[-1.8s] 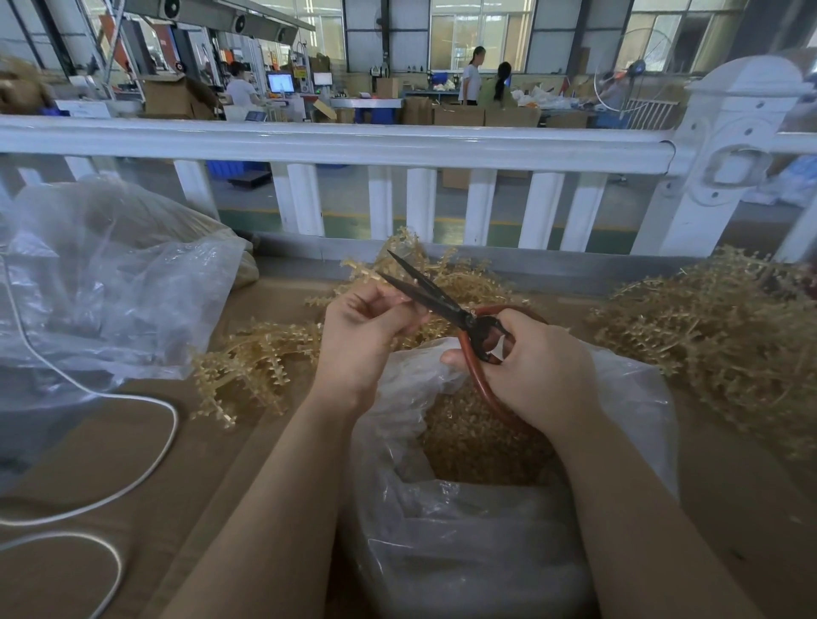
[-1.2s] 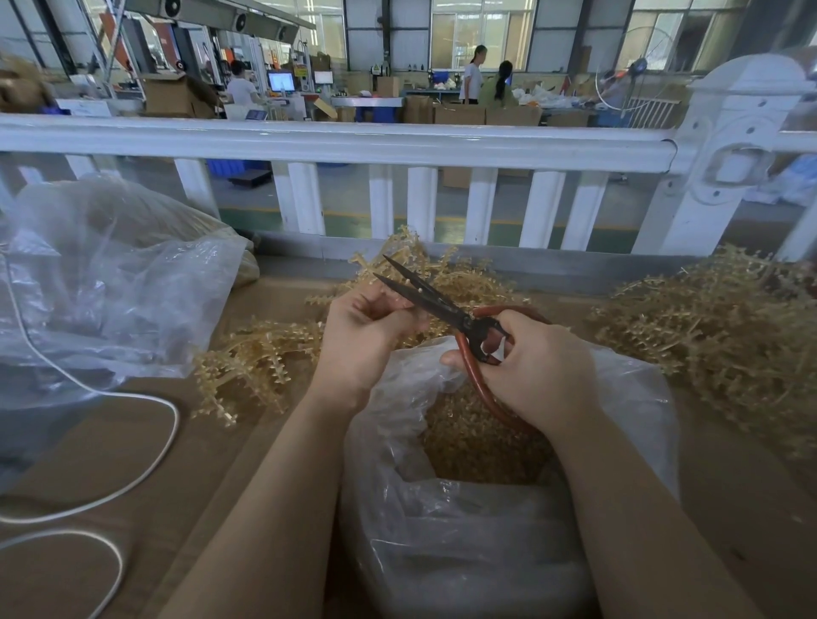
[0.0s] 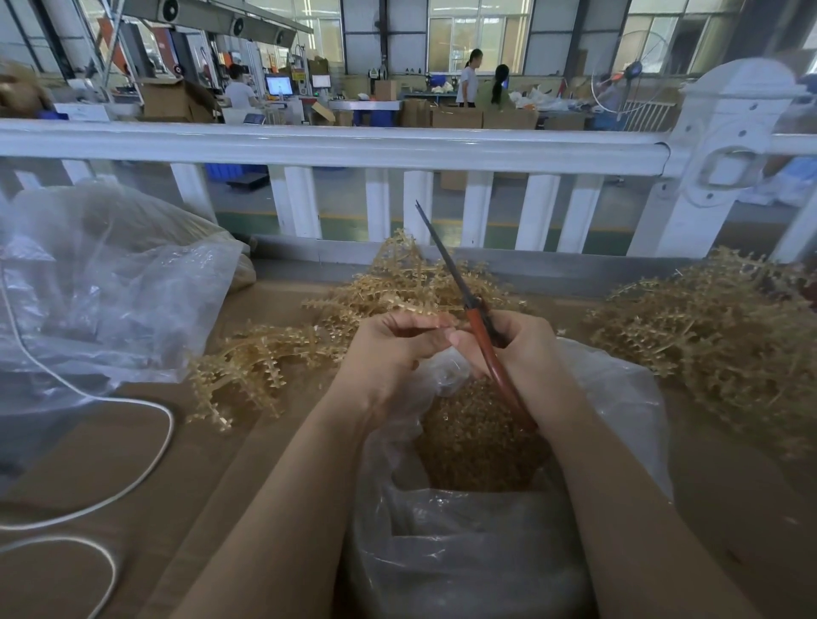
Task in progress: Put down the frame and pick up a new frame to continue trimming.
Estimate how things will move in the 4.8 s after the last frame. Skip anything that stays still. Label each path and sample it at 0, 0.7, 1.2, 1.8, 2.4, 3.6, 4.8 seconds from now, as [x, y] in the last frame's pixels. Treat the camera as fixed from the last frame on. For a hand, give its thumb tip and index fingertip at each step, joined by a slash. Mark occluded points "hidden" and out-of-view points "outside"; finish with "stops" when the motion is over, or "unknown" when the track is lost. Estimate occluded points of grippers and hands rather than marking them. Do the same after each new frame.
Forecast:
golden plastic sprig frame: [446, 327] [430, 325] [418, 320] [422, 319] [421, 313] [442, 323] [426, 322]
left hand: [455, 339]/[455, 332] [429, 314]/[434, 320] [411, 311]/[427, 310] [413, 307]/[428, 313] [412, 304]/[422, 311] [439, 312]/[435, 320] [422, 311]/[432, 319]
right hand: [444, 334]/[452, 340] [441, 337]/[464, 335] [438, 358]/[474, 330] [440, 349]/[477, 331] [444, 342]/[481, 334] [451, 336]/[463, 346] [442, 346]/[472, 330]

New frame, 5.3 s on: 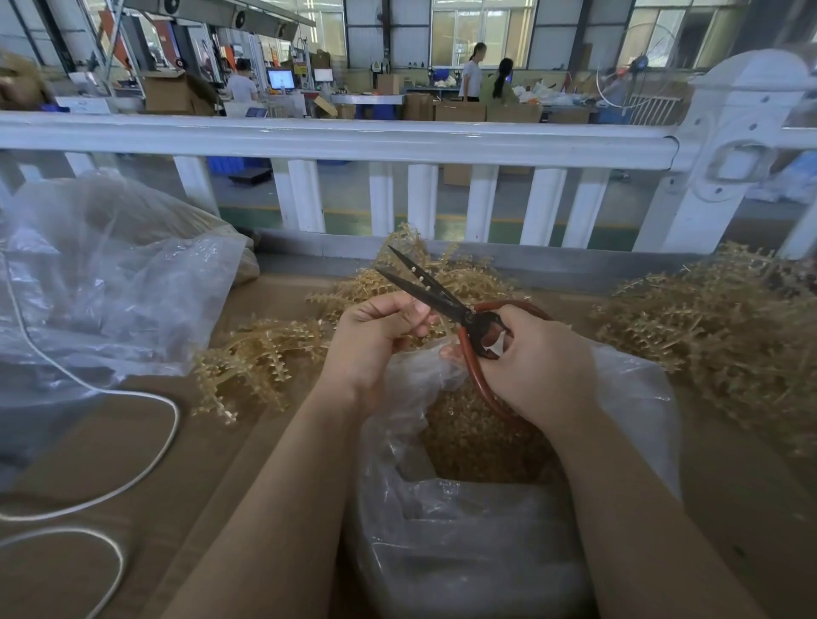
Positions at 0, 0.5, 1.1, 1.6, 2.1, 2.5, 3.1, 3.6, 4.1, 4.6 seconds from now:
red-handled scissors: [470, 319] [472, 318] [476, 322] [476, 325] [476, 325] [476, 321] [475, 318] [475, 319] [493, 304] [481, 307]
golden plastic sprig frame: [431, 318] [431, 314] [434, 319] [439, 325] [440, 325] [441, 323] [440, 322] [437, 320] [437, 321] [445, 329]
left hand: [427, 307]/[436, 310] [427, 309]/[434, 310] [421, 307]/[431, 316] [408, 291]/[425, 293] [412, 288]/[423, 290] [417, 296]/[430, 289] [422, 296]/[435, 288] [422, 294]/[438, 290] [408, 289]/[422, 291] [425, 306]/[430, 314]
right hand: [449, 335]/[478, 330] [450, 334]/[477, 326] [469, 336]/[482, 333] [450, 346]/[481, 339] [448, 347]/[480, 340] [473, 344]/[489, 339] [459, 334]/[481, 331] [467, 332]/[485, 342] [471, 327]/[485, 341] [455, 346]/[460, 344]

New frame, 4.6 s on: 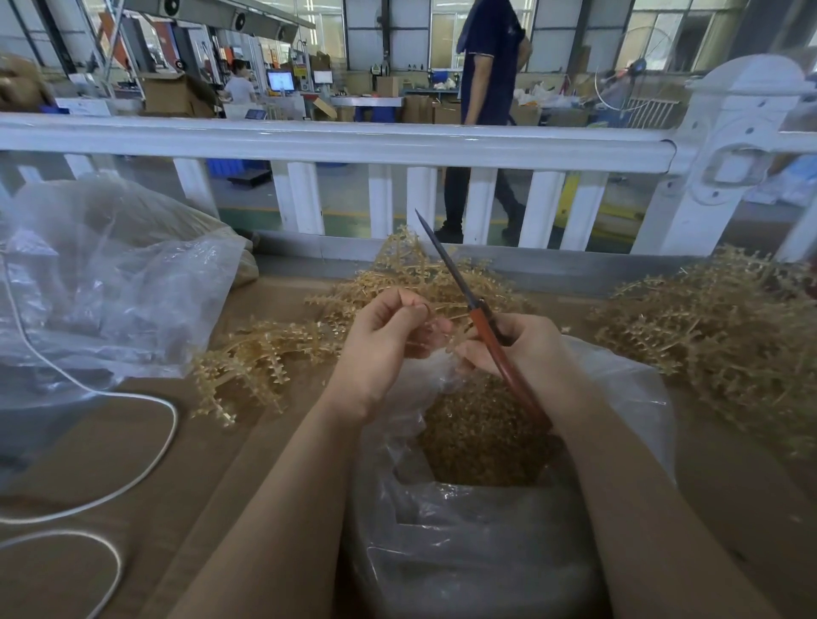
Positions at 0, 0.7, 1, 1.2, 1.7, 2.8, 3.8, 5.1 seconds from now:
red-handled scissors: [479, 310] [493, 297] [495, 294] [511, 288] [517, 285] [495, 296] [497, 289] [466, 329]
golden plastic sprig frame: [443, 332] [460, 345] [461, 351] [465, 326] [469, 324] [452, 324] [442, 326] [382, 293]
left hand: [423, 309]/[428, 317] [449, 358]/[469, 338] [465, 369]/[479, 361] [458, 381]/[477, 365] [458, 376]/[467, 373] [446, 345]/[454, 337] [455, 335]/[455, 334] [407, 300]/[398, 324]
right hand: [453, 348]/[458, 347] [465, 342]/[469, 336] [464, 338]/[469, 332] [478, 329]/[483, 323] [482, 329]/[487, 321] [456, 337]/[466, 326] [457, 322]/[467, 319] [437, 360]/[463, 343]

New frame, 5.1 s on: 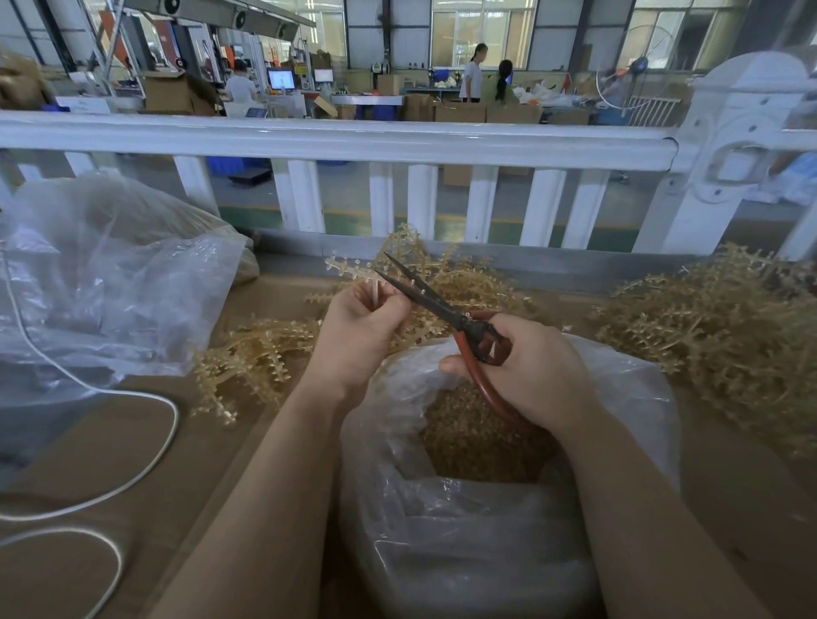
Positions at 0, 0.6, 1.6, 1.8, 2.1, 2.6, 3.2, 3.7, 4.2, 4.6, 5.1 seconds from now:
golden plastic sprig frame: [383, 291] [387, 292] [409, 318] [409, 320] [412, 321] [417, 332] [415, 333] [415, 335] [418, 335] [423, 337] [425, 343]
left hand: [408, 298]/[399, 322] [416, 302]/[406, 324] [414, 301]/[425, 308] [415, 301]/[427, 307] [416, 300]/[428, 308] [422, 311]/[435, 319] [426, 303]/[433, 303] [424, 305]/[429, 300] [419, 301]/[425, 305] [427, 305]/[431, 308] [408, 299]/[419, 298]

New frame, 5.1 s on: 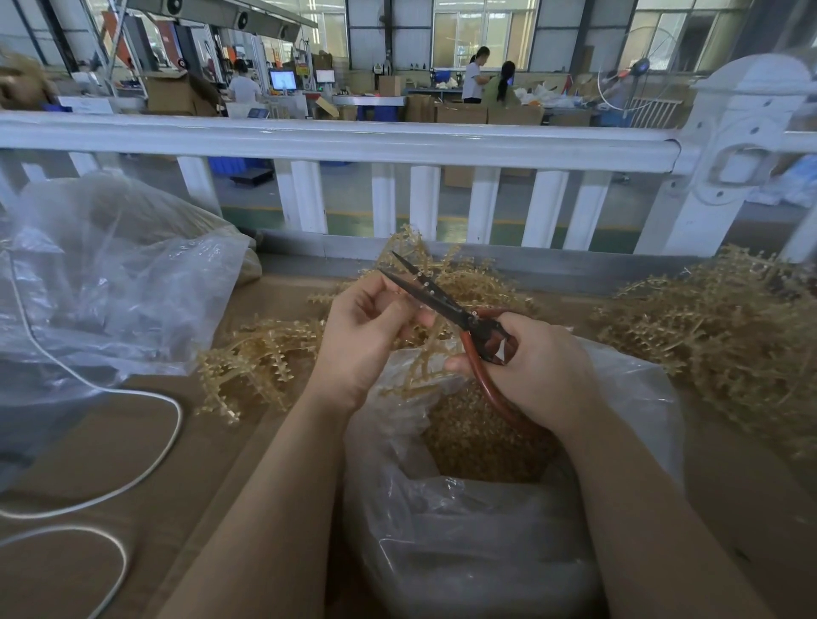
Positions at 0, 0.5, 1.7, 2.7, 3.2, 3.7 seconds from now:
red-handled scissors: [471, 323] [469, 322] [471, 321] [482, 312] [477, 315] [486, 311]
golden plastic sprig frame: [428, 343] [421, 343] [428, 346] [425, 333] [435, 345] [448, 338]
left hand: [411, 299]/[422, 299] [415, 304]/[427, 303] [422, 302]/[438, 291] [390, 287]/[402, 290] [431, 297]/[438, 303] [459, 348]/[445, 321]
right hand: [445, 357]/[475, 345] [440, 357]/[466, 335] [443, 354]/[473, 342] [451, 346]/[484, 346] [450, 347]/[461, 349] [458, 333]/[472, 345]

